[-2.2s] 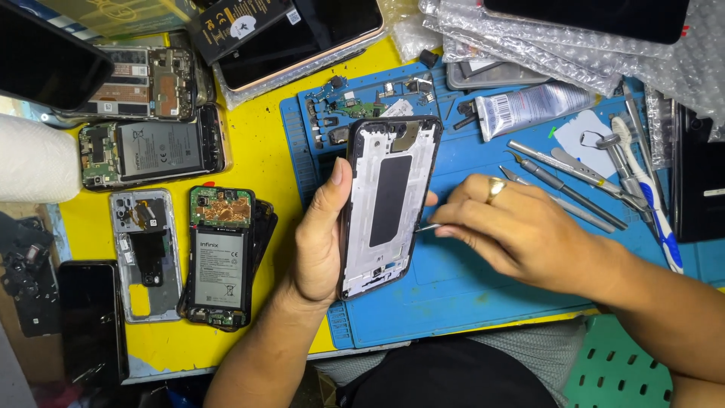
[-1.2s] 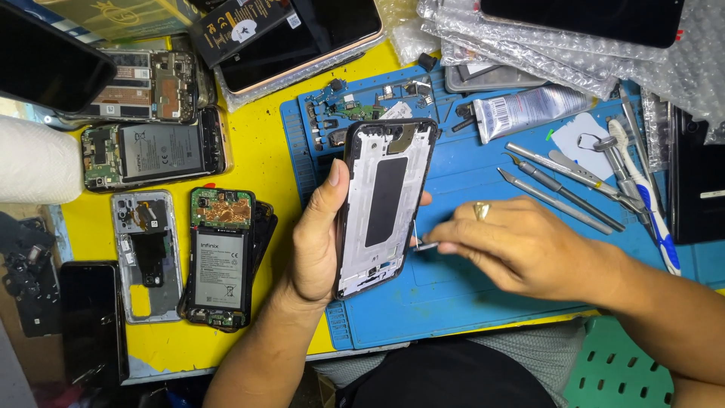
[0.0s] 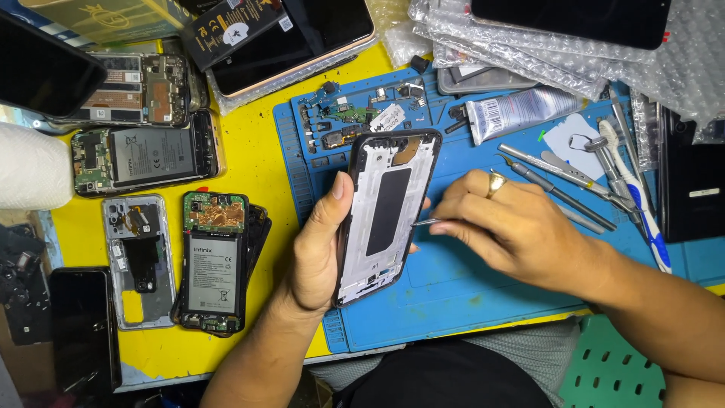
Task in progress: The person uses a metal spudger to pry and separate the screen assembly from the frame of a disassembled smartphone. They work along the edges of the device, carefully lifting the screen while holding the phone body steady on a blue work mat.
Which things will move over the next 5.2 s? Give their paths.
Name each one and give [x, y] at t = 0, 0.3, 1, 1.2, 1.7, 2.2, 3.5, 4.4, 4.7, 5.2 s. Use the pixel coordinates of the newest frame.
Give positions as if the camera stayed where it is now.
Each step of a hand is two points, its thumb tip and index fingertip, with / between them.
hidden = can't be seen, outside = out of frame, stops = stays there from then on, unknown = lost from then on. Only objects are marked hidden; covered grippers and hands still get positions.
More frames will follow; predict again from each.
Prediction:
silver phone frame with black rim: [387, 215] [375, 205] [397, 229] [396, 235] [393, 239] [402, 249] [403, 249] [398, 250] [400, 251] [395, 242]
thin metal spudger: [436, 221] [428, 254] [472, 189] [468, 196] [451, 225] [451, 241] [451, 245] [452, 239] [449, 242] [450, 245]
left hand: [339, 181]/[410, 163] [324, 170]/[398, 159] [361, 197]/[423, 192] [373, 198]/[424, 204] [373, 187]/[434, 204] [399, 202]/[443, 238] [395, 199]/[442, 241] [386, 200]/[441, 238] [397, 203]/[440, 241] [381, 193]/[430, 241]
right hand: [436, 231]/[439, 224] [441, 259]/[430, 239] [507, 196]/[469, 180] [504, 194]/[467, 184] [474, 220]/[459, 212] [443, 239]/[473, 231] [447, 246]/[464, 227] [441, 246]/[466, 224] [442, 247]/[463, 229] [466, 240]/[462, 233]

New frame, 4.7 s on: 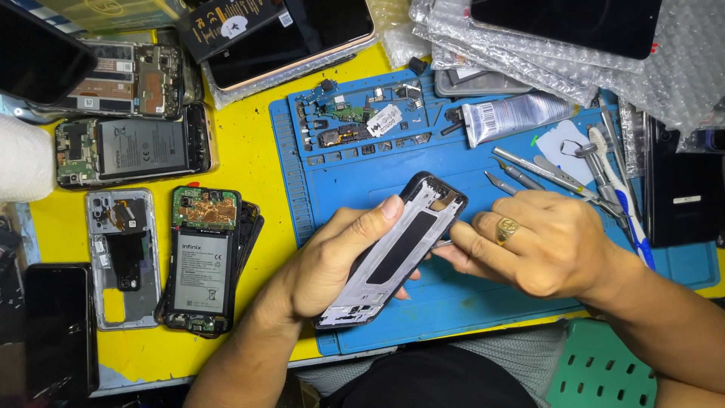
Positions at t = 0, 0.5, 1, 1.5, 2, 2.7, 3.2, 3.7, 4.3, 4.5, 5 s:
silver phone frame with black rim: [397, 250] [391, 242] [390, 256] [394, 257] [395, 247] [395, 238] stops
thin metal spudger: [445, 243] [445, 246] [483, 219] [469, 229] [467, 213] [456, 199] [454, 197] [449, 200] [455, 205] [446, 203] [449, 205]
left hand: [395, 201]/[435, 242] [379, 191]/[426, 241] [380, 199]/[431, 245] [383, 203]/[433, 250] [375, 195]/[433, 227] [363, 193]/[426, 212] [358, 187]/[426, 200] [356, 185]/[423, 192] [353, 186]/[420, 185] [352, 187]/[421, 186] [353, 187]/[423, 195]
right hand: [437, 247]/[459, 230] [462, 241]/[458, 234] [490, 213]/[494, 203] [459, 235]/[482, 215] [461, 217]/[476, 197] [463, 205]/[464, 193] [468, 195]/[464, 188] [467, 195]/[453, 193] [440, 222]/[452, 192] [457, 203]/[452, 193] [461, 209]/[449, 200]

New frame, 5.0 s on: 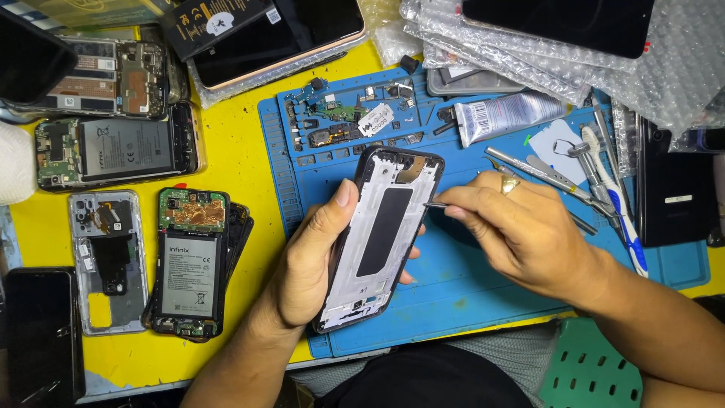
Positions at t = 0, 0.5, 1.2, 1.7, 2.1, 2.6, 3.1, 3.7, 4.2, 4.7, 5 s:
silver phone frame with black rim: [382, 236] [381, 235] [382, 236] [378, 228] [381, 233] [379, 227] [377, 224] stops
thin metal spudger: [442, 205] [445, 201] [441, 214] [444, 214] [437, 212] [440, 213] [430, 213] [431, 213] [436, 215] [428, 217] [430, 217]
left hand: [343, 188]/[416, 196] [340, 187]/[415, 198] [346, 189]/[417, 203] [332, 179]/[412, 184] [339, 184]/[415, 189] [335, 177]/[411, 181] [332, 175]/[407, 188] [335, 179]/[408, 179] [333, 175]/[406, 176] [332, 174]/[408, 191] [329, 174]/[407, 192]
right hand: [454, 209]/[441, 201] [466, 203]/[452, 192] [469, 207]/[441, 203] [432, 229]/[435, 199] [442, 218]/[436, 201] [432, 223]/[439, 204] [435, 218]/[433, 205] [434, 221]/[430, 201] [428, 228]/[436, 205] [434, 219]/[430, 208] [431, 224]/[434, 208]

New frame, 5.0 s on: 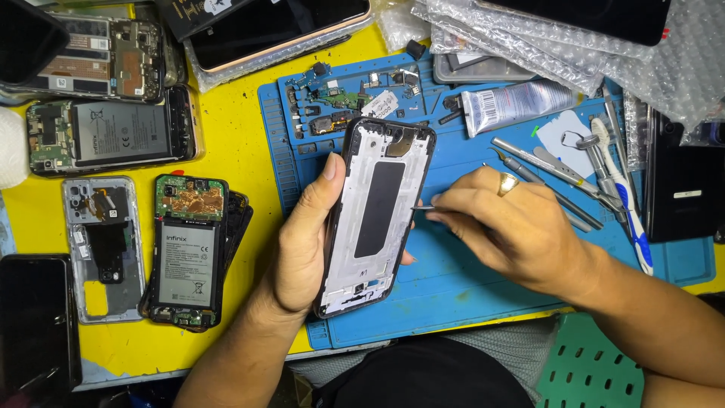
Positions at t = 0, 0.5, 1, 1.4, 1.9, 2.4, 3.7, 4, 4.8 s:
silver phone frame with black rim: [378, 213] [378, 213] [378, 209] [395, 182] [395, 184] [406, 173] [431, 140] [429, 141] [425, 142]
thin metal spudger: [434, 209] [430, 208] [444, 202] [486, 211] [495, 209] [505, 205] [528, 186] [526, 187] [519, 190]
left hand: [331, 163]/[411, 182] [332, 162]/[411, 177] [326, 164]/[407, 160] [220, 146]/[265, 91] outside outside outside outside [84, 101]/[149, 156]
right hand: [434, 216]/[438, 200] [440, 212]/[428, 199] [444, 216]/[442, 195] [436, 223]/[431, 220] [439, 222]/[438, 222] [450, 214]/[447, 207] [466, 188]/[464, 179] [464, 189]/[465, 179] [457, 192]/[458, 186]

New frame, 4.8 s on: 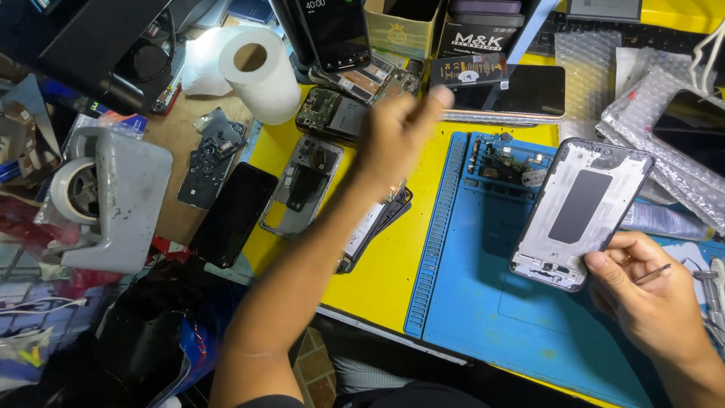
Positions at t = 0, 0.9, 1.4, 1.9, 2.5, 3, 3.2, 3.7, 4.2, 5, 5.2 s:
silver phone frame with black rim: [578, 213] [551, 234] [539, 245] [539, 245] [538, 248] [539, 249] [537, 250] [535, 244] stops
thin metal spudger: [651, 274] [616, 263] [595, 257] [580, 253] [579, 248] [571, 255] [568, 260] [576, 257] [657, 242] [563, 260] [565, 255]
left hand: [444, 99]/[422, 140] [521, 183]/[597, 224] [514, 194]/[578, 227] [520, 199]/[572, 230] [525, 208]/[558, 242] [526, 204]/[568, 235] [523, 202]/[569, 237] [520, 193]/[568, 227] [520, 191]/[567, 223] [520, 192]/[564, 224] [521, 195]/[559, 232]
right hand: [592, 258]/[592, 255] [641, 273]/[629, 235] [619, 271]/[609, 255] [616, 268]/[590, 249] [615, 266]/[592, 250] [603, 267]/[582, 254] [606, 271]/[577, 258] [591, 263]/[578, 253] [682, 242]/[665, 238] [594, 266]/[572, 260] [587, 265]/[577, 255]

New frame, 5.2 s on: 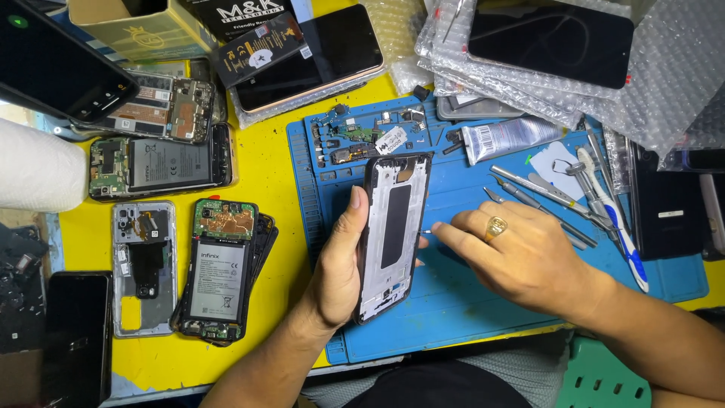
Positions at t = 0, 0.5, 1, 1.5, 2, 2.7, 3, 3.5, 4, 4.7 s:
silver phone frame with black rim: [394, 232] [398, 233] [394, 232] [388, 230] [401, 246] [406, 263] [402, 261] [409, 267] [364, 210] [352, 220]
thin metal spudger: [428, 232] [426, 236] [436, 234] [453, 216] [474, 192] [475, 217] [482, 230] [472, 240] [463, 250] [408, 284]
left hand: [352, 193]/[421, 202] [358, 196]/[424, 205] [365, 190]/[415, 242] [358, 184]/[414, 245] [362, 197]/[441, 210] [384, 212]/[441, 235] [376, 209]/[437, 232] [337, 181]/[447, 210] [341, 244]/[378, 121] [240, 243]/[378, 157]
right hand: [452, 235]/[439, 227] [463, 231]/[439, 230] [449, 244]/[444, 230] [467, 230]/[449, 223] [502, 198]/[481, 184] [515, 210]/[483, 204] [482, 233]/[491, 220] [478, 244]/[455, 219] [433, 253]/[431, 232] [434, 288]/[419, 277]

